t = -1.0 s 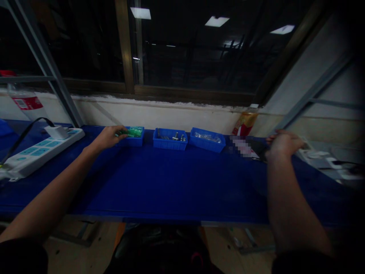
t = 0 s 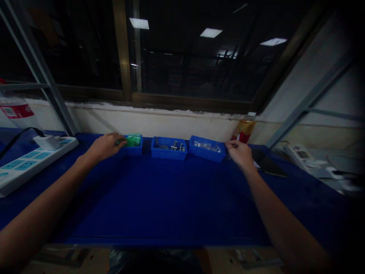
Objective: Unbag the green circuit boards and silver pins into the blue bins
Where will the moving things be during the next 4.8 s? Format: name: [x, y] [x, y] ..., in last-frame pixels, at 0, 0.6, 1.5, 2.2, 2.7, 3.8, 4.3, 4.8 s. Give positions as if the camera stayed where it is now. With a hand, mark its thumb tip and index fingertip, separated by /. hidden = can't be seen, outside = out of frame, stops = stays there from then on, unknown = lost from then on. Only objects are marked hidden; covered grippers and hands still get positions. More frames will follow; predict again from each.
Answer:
blue plastic bin: [127, 147] [125, 146] [117, 152] [158, 162] [159, 166] [157, 171] [113, 138] [113, 140]
bunch of green plastic bags: [131, 141] [128, 140] [124, 154] [156, 179] hidden hidden [141, 173] [142, 174]
right hand: [228, 143]/[226, 144] [222, 140]/[220, 141] [160, 175]/[161, 151] [151, 184]/[151, 159] [149, 180]/[146, 175] [147, 189]/[144, 169] [149, 187]/[145, 171] [151, 186]/[150, 173]

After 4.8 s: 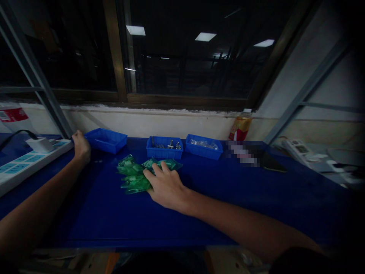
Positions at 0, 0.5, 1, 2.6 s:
bunch of green plastic bags: [137, 175] [137, 175] [133, 172] [105, 170]
right hand: [146, 187]/[144, 173] [146, 185]/[147, 177] [151, 187]/[155, 162] [179, 149]/[182, 137]

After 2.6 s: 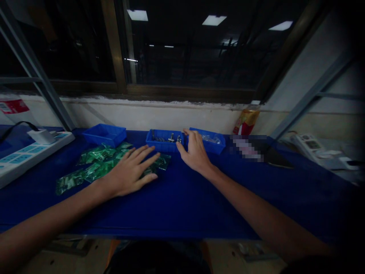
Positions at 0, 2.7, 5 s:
bunch of green plastic bags: [103, 163] [89, 166] [89, 166]
bunch of silver metal pins: [168, 139] [164, 145] [165, 164]
left hand: [153, 176]/[159, 155] [144, 131]/[144, 137] [147, 130]/[153, 131]
right hand: [179, 143]/[183, 131] [181, 139]/[178, 139] unknown

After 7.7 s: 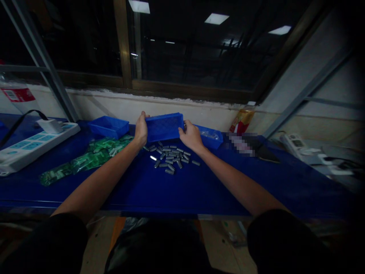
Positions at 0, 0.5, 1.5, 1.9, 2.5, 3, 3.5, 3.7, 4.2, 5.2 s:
blue plastic bin: [109, 127] [109, 127] [109, 127] [109, 127] [109, 127] [109, 127] [109, 127] [109, 127] [109, 127] [121, 123]
blue plastic bin: [209, 138] [208, 136] [207, 133] [203, 128] [198, 127] [186, 133] [178, 130] [181, 128] [204, 122] [201, 130]
bunch of silver metal pins: [171, 157] [171, 157] [176, 160] [176, 159] [164, 162] stops
bunch of clear bags of pins: [209, 134] [209, 133] [209, 132] [204, 128] [198, 128] [185, 134] [176, 157] stops
right hand: [180, 128]/[181, 123] [180, 126]/[180, 124] [218, 124]/[225, 128] [219, 118]/[225, 120] [213, 121]/[219, 121] [196, 130]/[200, 129] [188, 136]/[187, 133] [198, 128]/[198, 126] [222, 118]/[227, 115] [207, 121]/[213, 123]

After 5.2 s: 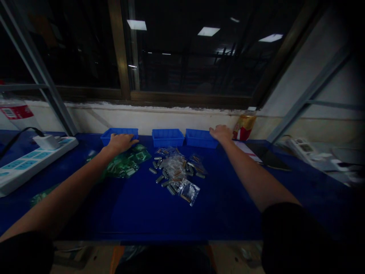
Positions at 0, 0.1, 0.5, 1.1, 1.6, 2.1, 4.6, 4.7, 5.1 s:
blue plastic bin: [120, 135] [128, 136] [136, 136] [142, 139] stops
blue plastic bin: [202, 138] [201, 138] [200, 138] [209, 141] stops
bunch of green plastic bags: [117, 166] [117, 166] [117, 166] [117, 166] [120, 168] [148, 172] [149, 151] [149, 151] [147, 173]
bunch of silver metal pins: [164, 176] [164, 176] [164, 176] [164, 176] [164, 176] [172, 189] hidden [173, 190] [173, 190]
left hand: [138, 141]/[133, 138] [146, 140]/[141, 136] [154, 142]/[154, 131] [159, 151]/[159, 134] [119, 177]/[123, 159] [149, 185]/[150, 166] unknown
right hand: [208, 129]/[213, 130] [199, 128]/[204, 128] [181, 140]/[183, 133] [193, 144]/[193, 138] [175, 181]/[167, 161] [176, 183]/[168, 162] [181, 178]/[174, 159] stops

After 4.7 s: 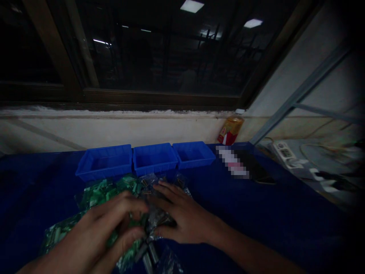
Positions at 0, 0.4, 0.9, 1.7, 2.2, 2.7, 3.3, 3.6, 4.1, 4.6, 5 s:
bunch of green plastic bags: [106, 204] [112, 225] [98, 221] stops
small green plastic bag of parts: hidden hidden hidden hidden [152, 224] [150, 226] [127, 200] [133, 203] [138, 214] [156, 203] [151, 226]
left hand: [129, 226]/[138, 203] [123, 208]/[122, 191] [122, 200]/[114, 184] [119, 214]/[117, 208] [148, 243]/[154, 245] unknown
right hand: [159, 236]/[151, 196] [159, 236]/[149, 198] [164, 235]/[153, 199] [255, 163]/[257, 163] [162, 229]/[154, 203] [170, 227]/[160, 226] outside outside [163, 193]/[157, 194] [165, 209]/[167, 190] [172, 228]/[157, 236]

